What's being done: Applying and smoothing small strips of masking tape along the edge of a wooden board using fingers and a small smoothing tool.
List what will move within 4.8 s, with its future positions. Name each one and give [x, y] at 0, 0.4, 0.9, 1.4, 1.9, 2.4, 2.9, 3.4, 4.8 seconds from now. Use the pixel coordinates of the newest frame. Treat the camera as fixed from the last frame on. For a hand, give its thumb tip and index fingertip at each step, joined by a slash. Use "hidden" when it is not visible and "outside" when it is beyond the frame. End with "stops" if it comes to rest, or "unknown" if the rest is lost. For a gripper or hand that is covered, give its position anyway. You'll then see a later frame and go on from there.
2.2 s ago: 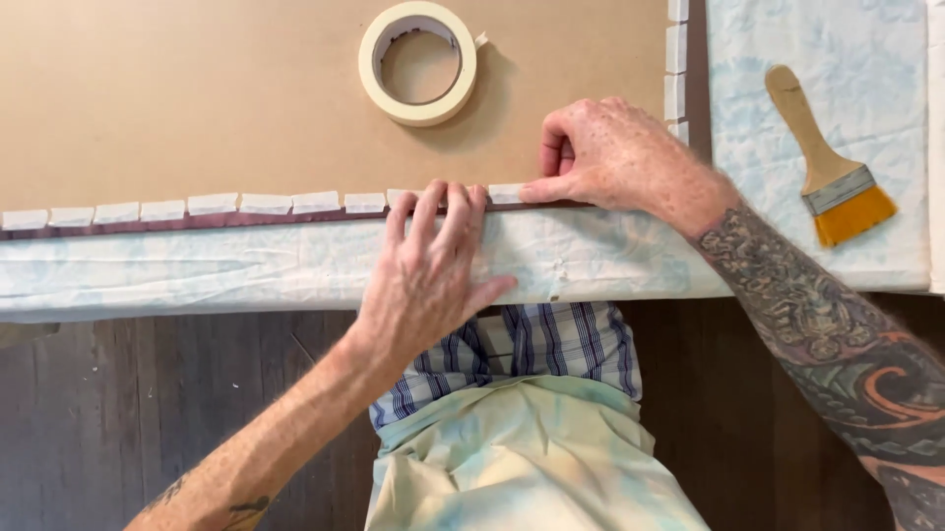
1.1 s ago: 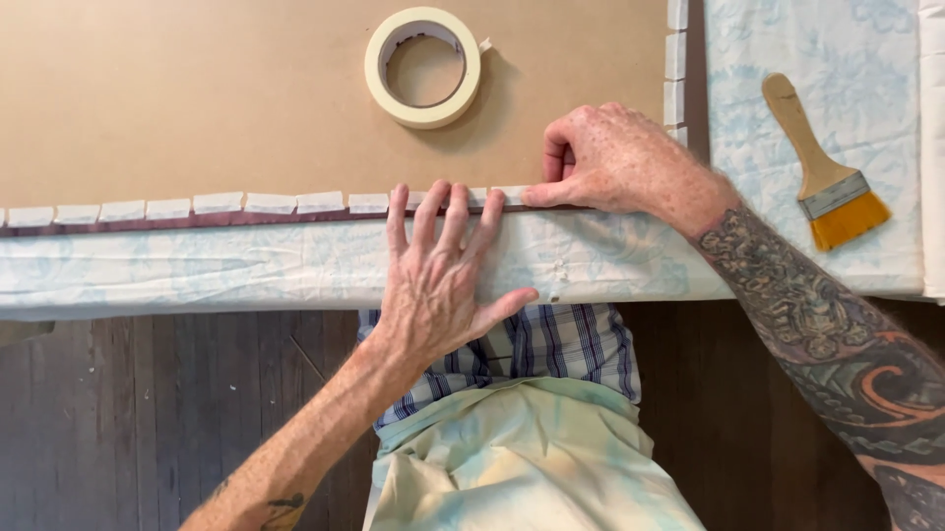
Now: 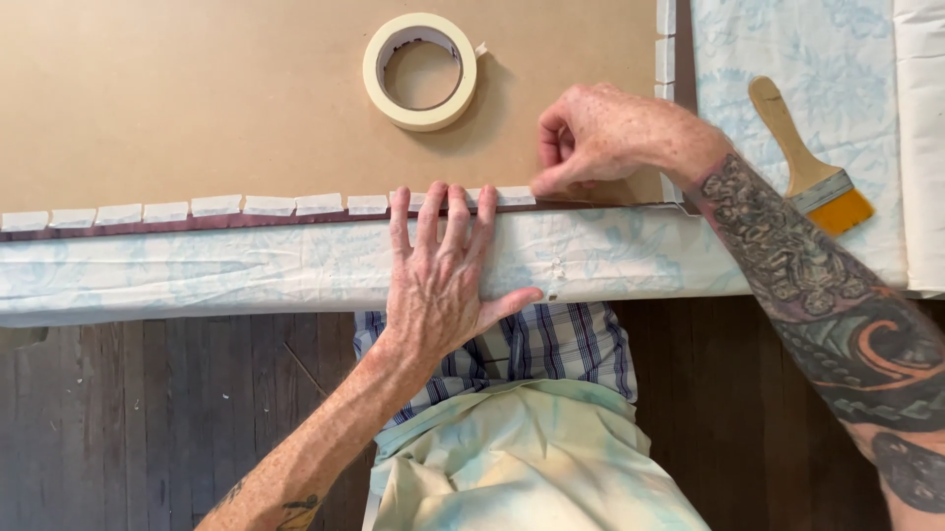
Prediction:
roll of masking tape: [419, 72] [419, 72] [419, 72] [419, 72] [419, 72] [419, 72] [428, 80] [453, 78] [410, 67]
left hand: [545, 293]/[486, 190] [541, 287]/[486, 190] [525, 288]/[473, 199] [535, 294]/[490, 200] [549, 336]/[531, 257] [415, 143]/[409, 90] [462, 113]/[486, 58] [512, 84]/[513, 80] [569, 218]/[550, 181]
right hand: [537, 193]/[555, 179] [544, 170]/[567, 153] [528, 239]/[496, 189] [510, 201]/[528, 201] [551, 178]/[549, 175] [478, 100]/[457, 21] [519, 87]/[504, 40] [514, 93]/[526, 76] [575, 189]/[575, 182]

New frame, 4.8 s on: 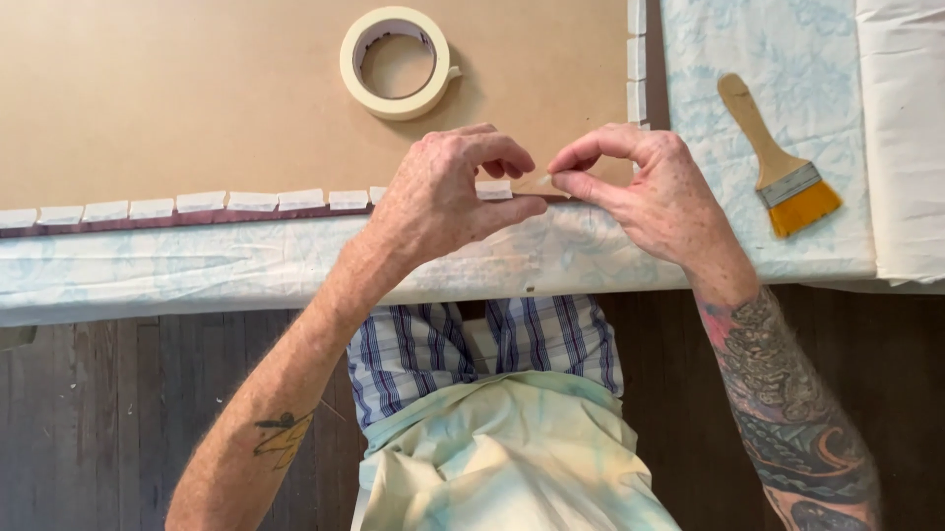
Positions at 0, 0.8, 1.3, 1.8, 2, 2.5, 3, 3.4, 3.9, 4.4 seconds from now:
left hand: [546, 209]/[527, 173] [514, 187]/[526, 157] [513, 187]/[524, 158] [516, 187]/[526, 156] [536, 194]/[529, 154] [502, 188]/[533, 166] [495, 189]/[527, 179] [525, 195]/[519, 196] [535, 196]/[515, 193] [531, 187]/[515, 197]
right hand: [551, 180]/[551, 174] [534, 194]/[555, 164] [533, 192]/[556, 166] [523, 195]/[551, 169] [523, 197]/[548, 171] [570, 188]/[549, 174] [547, 202]/[551, 190] [544, 205]/[554, 197] [545, 205]/[558, 195] [541, 197]/[557, 191]

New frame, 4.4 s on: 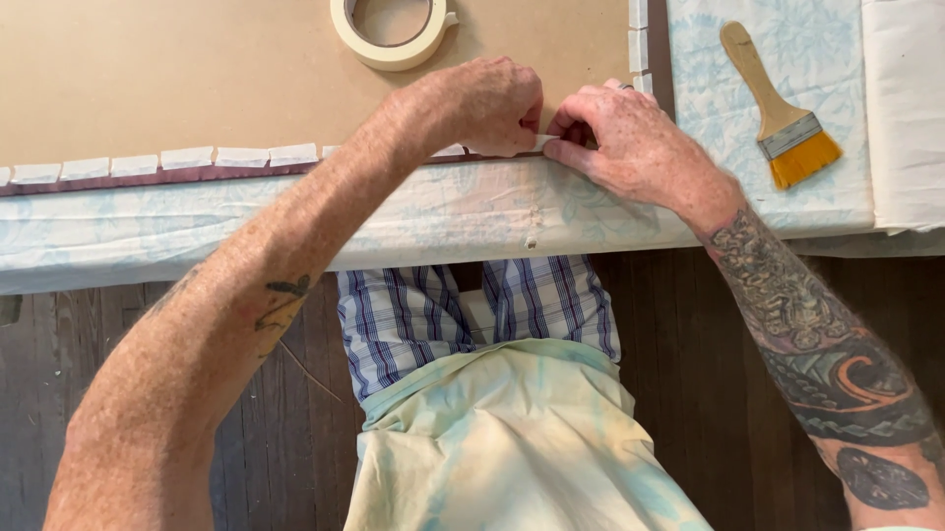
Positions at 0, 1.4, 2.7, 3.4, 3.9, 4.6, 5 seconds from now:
left hand: [532, 138]/[516, 150] [534, 140]/[509, 149] [521, 158]/[493, 112] [516, 165]/[496, 105] [515, 215]/[491, 161] [550, 223]/[502, 126] [545, 220]/[505, 127]
right hand: [544, 147]/[559, 142] [539, 145]/[551, 147] [536, 150]/[568, 150] [547, 156]/[592, 139] [548, 157]/[533, 112] [566, 152]/[543, 116] [568, 162]/[550, 134]

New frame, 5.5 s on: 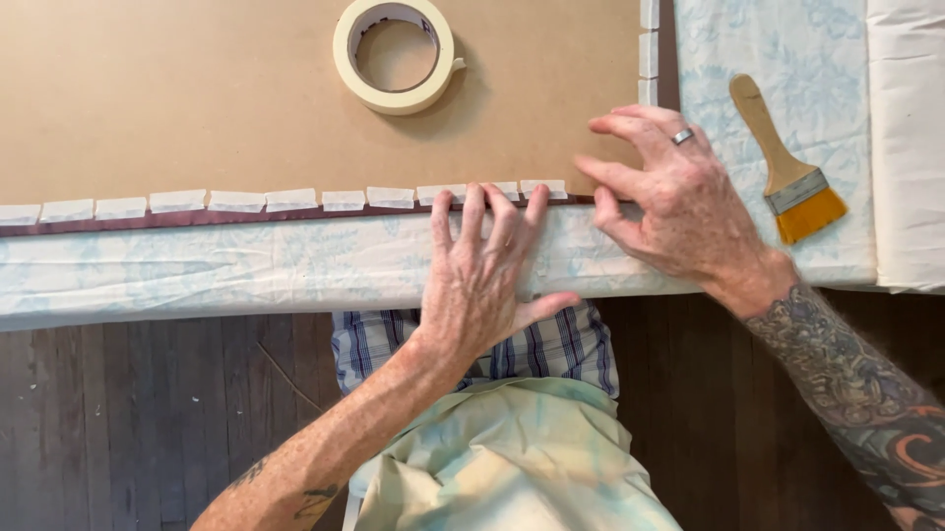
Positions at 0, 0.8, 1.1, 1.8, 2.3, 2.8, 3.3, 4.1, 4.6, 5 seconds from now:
roll of masking tape: [393, 55] [393, 55] [393, 51] [469, 79] [488, 82] [428, 66] [446, 66] stops
small masking tape strip: hidden hidden hidden hidden hidden [728, 141] [696, 157] [700, 152] [702, 149] [739, 172]
left hand: [580, 303]/[537, 188] [461, 161]/[445, 84] [420, 113]/[438, 72] [525, 100]/[529, 95] [534, 83]/[524, 93] [474, 69]/outside [589, 216]/[591, 180] [628, 193]/[634, 202] [652, 200]/[641, 202] [650, 210]/[646, 208]
right hand: [606, 189]/[584, 161] [479, 108]/[474, 26] [450, 69]/[448, 40] [539, 108]/[544, 87] [536, 82]/[542, 69] [714, 161]/[718, 119] [660, 229]/[707, 121] [685, 203]/[779, 117] [667, 209]/[744, 144] [686, 221]/[777, 156]

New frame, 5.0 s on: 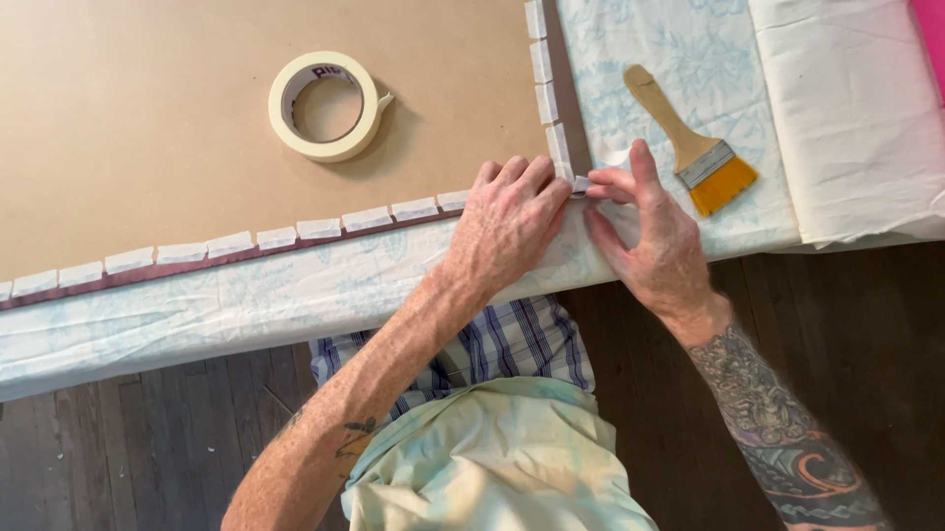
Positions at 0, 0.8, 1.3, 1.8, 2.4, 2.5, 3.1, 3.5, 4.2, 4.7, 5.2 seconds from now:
small masking tape strip: [616, 158] [559, 173] [557, 179] [586, 109] [578, 108] [577, 115] [545, 141] [550, 124] [536, 119] [535, 111] [480, 106]
left hand: [559, 205]/[554, 204] [560, 200]/[552, 197] [559, 204]/[553, 204] [556, 186]/[551, 174] [544, 237]/[544, 204] [503, 209]/[510, 200] [509, 195]/[508, 198] [520, 192]/[509, 198] [573, 249]/[535, 198] [564, 247]/[536, 197] [549, 256]/[554, 278]
right hand: [588, 210]/[636, 138] [576, 200]/[572, 153] [574, 199]/[559, 158] [573, 189]/[607, 90] [584, 185]/[595, 87] [582, 183]/[597, 91] [551, 215]/[558, 123] [548, 200]/[563, 96] [547, 187]/[541, 94] [535, 167]/[543, 88] [503, 196]/[490, 85]

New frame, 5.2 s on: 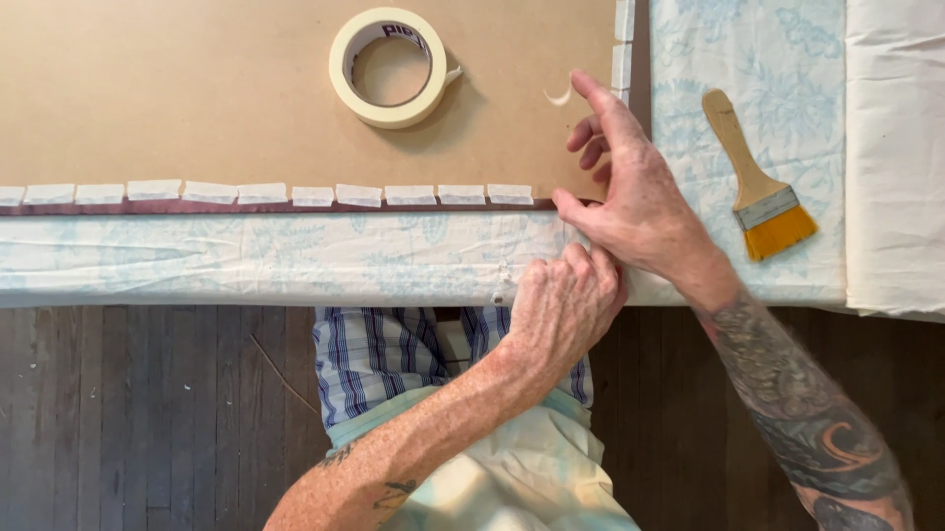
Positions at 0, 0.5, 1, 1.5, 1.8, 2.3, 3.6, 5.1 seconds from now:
small masking tape strip: [560, 97] [622, 140] [591, 160] [557, 188] [553, 193] [547, 199] [546, 197] [555, 197]
left hand: [588, 266]/[589, 290] [603, 262]/[595, 203] [611, 261]/[594, 204] [582, 265]/[594, 207] [589, 265]/[594, 205] [592, 264]/[591, 220] [586, 268]/[592, 265] [603, 262]/[592, 215]
right hand: [561, 196]/[576, 77] [639, 153]/[621, 130] [590, 182]/[590, 150] [564, 190]/[568, 184] [560, 190]/[560, 186] [552, 197]/[560, 197] [551, 195]/[559, 193] [568, 203]/[568, 166]

